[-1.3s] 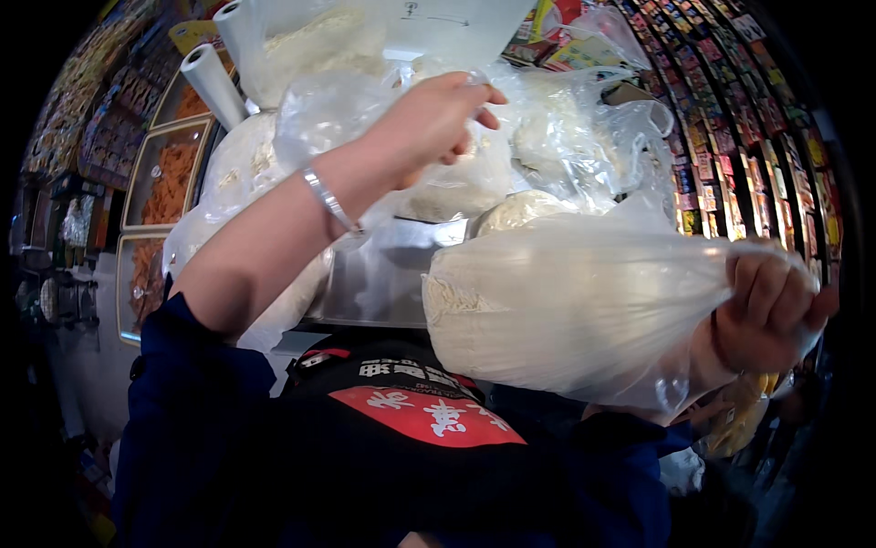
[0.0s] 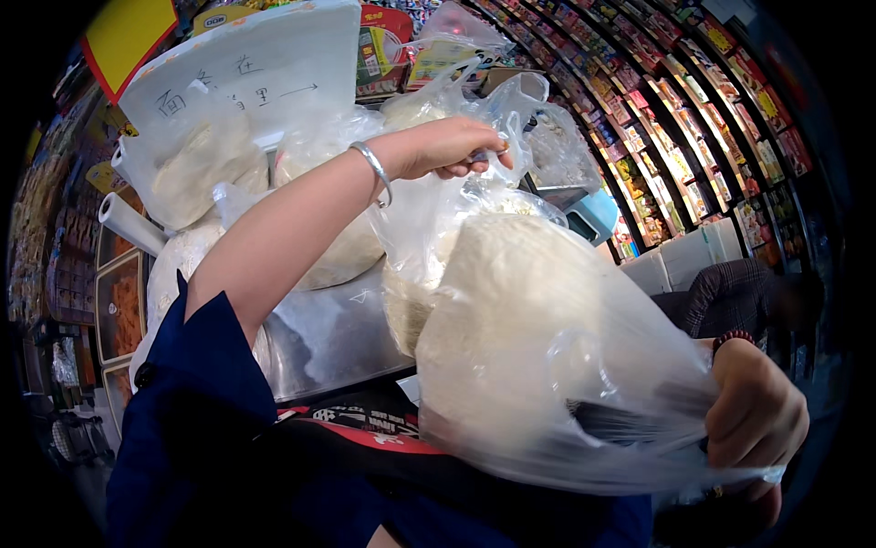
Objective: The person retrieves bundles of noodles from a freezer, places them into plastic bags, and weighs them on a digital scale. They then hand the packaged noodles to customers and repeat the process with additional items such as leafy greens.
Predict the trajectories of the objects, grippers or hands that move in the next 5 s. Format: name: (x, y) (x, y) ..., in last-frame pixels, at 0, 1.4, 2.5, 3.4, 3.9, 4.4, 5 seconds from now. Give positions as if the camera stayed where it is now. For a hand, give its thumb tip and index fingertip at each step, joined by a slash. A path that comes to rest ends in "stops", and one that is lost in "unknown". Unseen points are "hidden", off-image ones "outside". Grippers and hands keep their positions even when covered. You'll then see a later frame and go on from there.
clear bag of thin noodles: (534, 342) (259, 278) (303, 337) (277, 325) (267, 318) (261, 304) (304, 327)
left hand: (503, 146)/(508, 167) (310, 367)/(319, 357) (280, 325)/(287, 309) (162, 275)/(161, 291) (151, 267)/(146, 279) (145, 261)/(141, 268) (187, 314)/(207, 299)
right hand: (754, 519)/(739, 463) (255, 81)/(250, 114) (284, 270)/(299, 292) (356, 318)/(336, 319) (366, 316)/(354, 319) (360, 310)/(348, 310) (367, 289)/(355, 273)

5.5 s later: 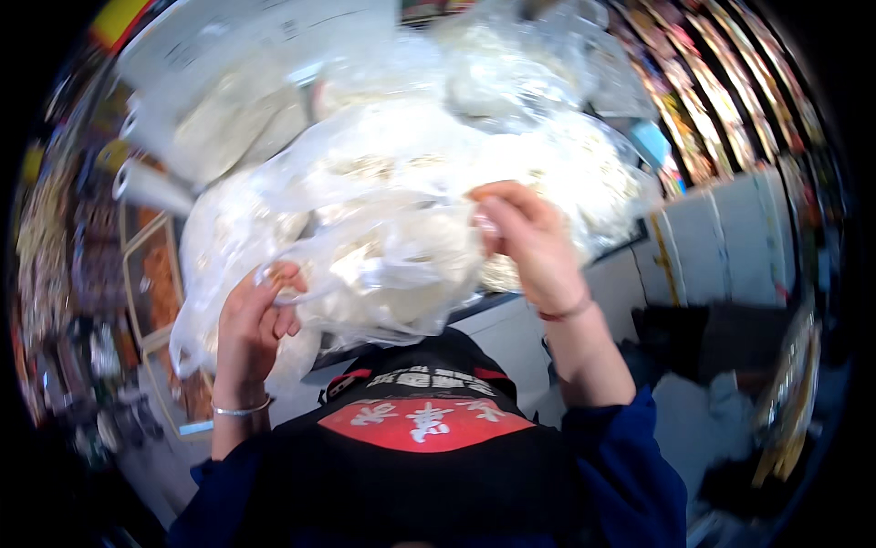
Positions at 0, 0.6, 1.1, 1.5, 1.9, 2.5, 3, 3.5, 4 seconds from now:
clear bag of thin noodles: (397, 267) (462, 266) stops
clear bag of wide flat noodles: (595, 178) (595, 178) (595, 178) (595, 178) (595, 178) (595, 178) (595, 178) (595, 178) (580, 164)
left hand: (270, 282)/(289, 271) (498, 239)/(479, 264) (662, 369)/(651, 368) (668, 391)/(678, 386) (686, 327)/(685, 318) (671, 269)/(666, 261) (630, 171)/(625, 161) (499, 124)/(486, 110) (518, 133)/(506, 135)
right hand: (473, 211)/(461, 204) (585, 319)/(578, 316) (645, 366)/(637, 357) (676, 376)/(670, 360) (663, 335)/(662, 325) (679, 288)/(675, 294) (675, 295)/(669, 299) (641, 287)/(635, 292) (612, 220)/(624, 188)

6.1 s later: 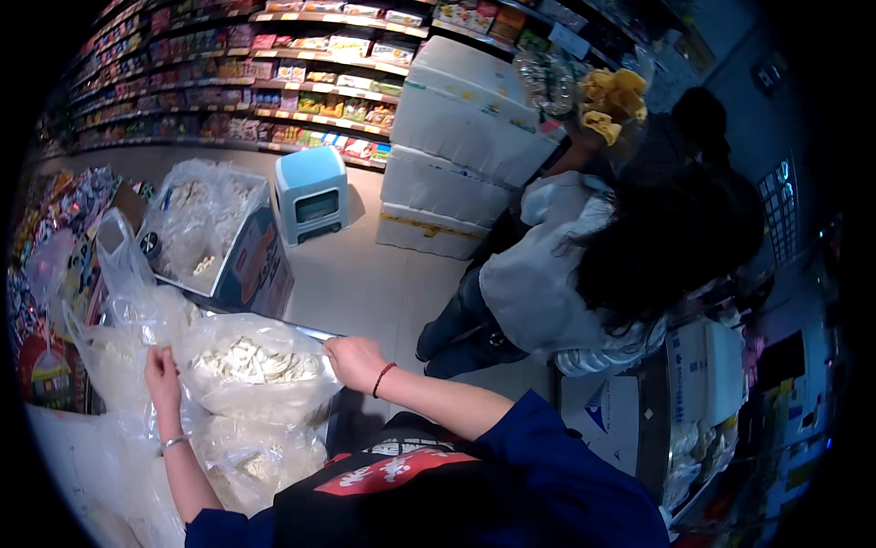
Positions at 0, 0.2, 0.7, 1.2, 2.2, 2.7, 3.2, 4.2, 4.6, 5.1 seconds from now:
left hand: (160, 356)/(163, 361) (132, 369)/(138, 373) (315, 335)/(316, 358) (538, 419)/(536, 410) (621, 397)/(612, 391) (603, 399)/(591, 403) (616, 407)/(612, 415) (617, 326)/(611, 332) (581, 293)/(574, 294) (563, 252)/(559, 257)
right hand: (333, 354)/(329, 346) (333, 358)/(330, 365) (446, 388)/(435, 392) (545, 432)/(537, 431) (636, 405)/(631, 404) (642, 355)/(636, 356) (644, 352)/(638, 352) (633, 294)/(629, 295) (637, 285)/(634, 284) (641, 286)/(638, 286)

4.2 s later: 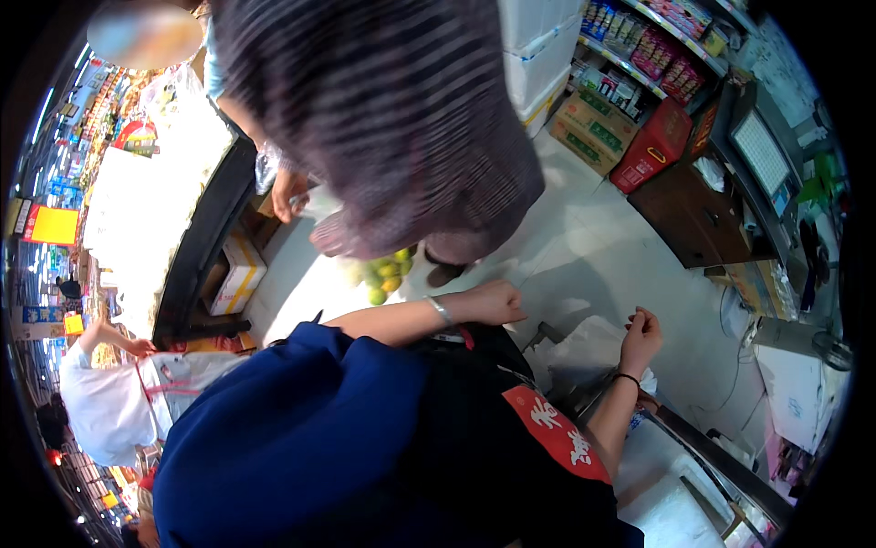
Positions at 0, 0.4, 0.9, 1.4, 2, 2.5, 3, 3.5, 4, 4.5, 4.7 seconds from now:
clear bag with pink meat: (385, 98) (385, 98) (385, 98) (385, 98) (385, 98) (385, 98) (812, 166) (793, 125) stops
left hand: (523, 318)/(502, 314) (566, 247)/(558, 243) (605, 188)/(594, 191) (654, 183)/(643, 183) (717, 170)/(711, 175) (772, 145)/(769, 148) (800, 155)/(800, 130) (783, 99)/(781, 105) (774, 96)/(763, 81) (769, 160)/(768, 155) (769, 165)/(768, 160)
right hand: (640, 313)/(636, 309) (627, 284)/(625, 280) (676, 318)/(673, 312) (703, 322)/(700, 319) (780, 198)/(775, 196) (785, 201)/(781, 198) (793, 195)/(790, 192) (787, 232)/(783, 229) (765, 211)/(769, 217) (761, 203)/(767, 215) (762, 200)/(765, 214)

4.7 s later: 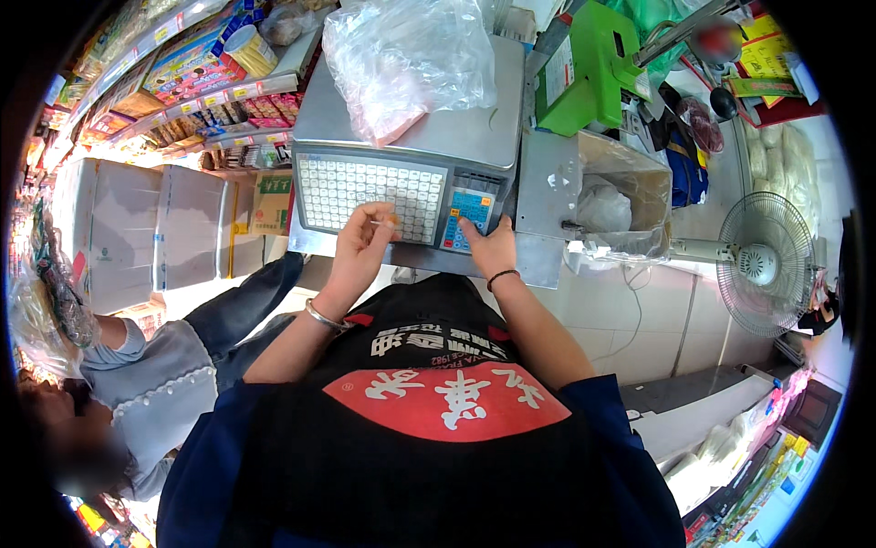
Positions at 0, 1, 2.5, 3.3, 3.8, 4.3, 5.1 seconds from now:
clear bag with pink meat: (404, 75) (438, 66) (353, 82) (634, 134) (583, 140) (611, 123) (292, 304)
bag sealer lever with black knob: (719, 96) (719, 96) (719, 96) (719, 96) (690, 76) (679, 80) hidden
left hand: (390, 223)/(391, 207) (411, 119)/(362, 20) (315, 33)/(328, 72) (654, 122)/(652, 134) (568, 75)/(573, 83) (628, 126)/(626, 118) (376, 354)/(393, 321)
right hand: (462, 224)/(499, 215) (482, 202)/(479, 206) (394, 139)/(407, 97) (634, 173)/(644, 166) (693, 82)/(679, 99) (706, 251)/(686, 227) (496, 194)/(487, 202)

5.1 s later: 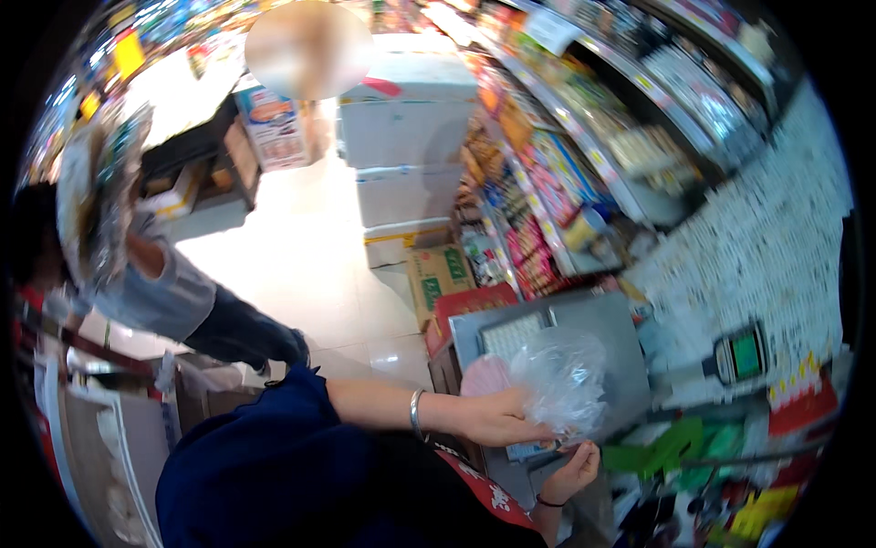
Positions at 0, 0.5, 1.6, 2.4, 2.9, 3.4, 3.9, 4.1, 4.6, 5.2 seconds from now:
clear bag with pink meat: (534, 381) (348, 307) (216, 377) (201, 401) (255, 388) (282, 378) (253, 385) (245, 393) (222, 416) (213, 437)
left hand: (548, 439)/(556, 437) (355, 349)/(360, 329) (239, 435)/(226, 386) (223, 438)/(231, 438) (269, 433)/(274, 428) (286, 422)/(289, 405) (265, 420)/(266, 408) (258, 426)/(258, 412) (239, 443)/(236, 427) (117, 514)/(100, 505)
right hand: (578, 446)/(569, 444) (360, 360)/(355, 342) (222, 402)/(232, 415) (197, 436)/(202, 441) (253, 406)/(252, 412) (265, 375)/(281, 400) (238, 370)/(250, 401) (230, 380)/(243, 409) (207, 398)/(222, 425) (195, 399)/(209, 420)

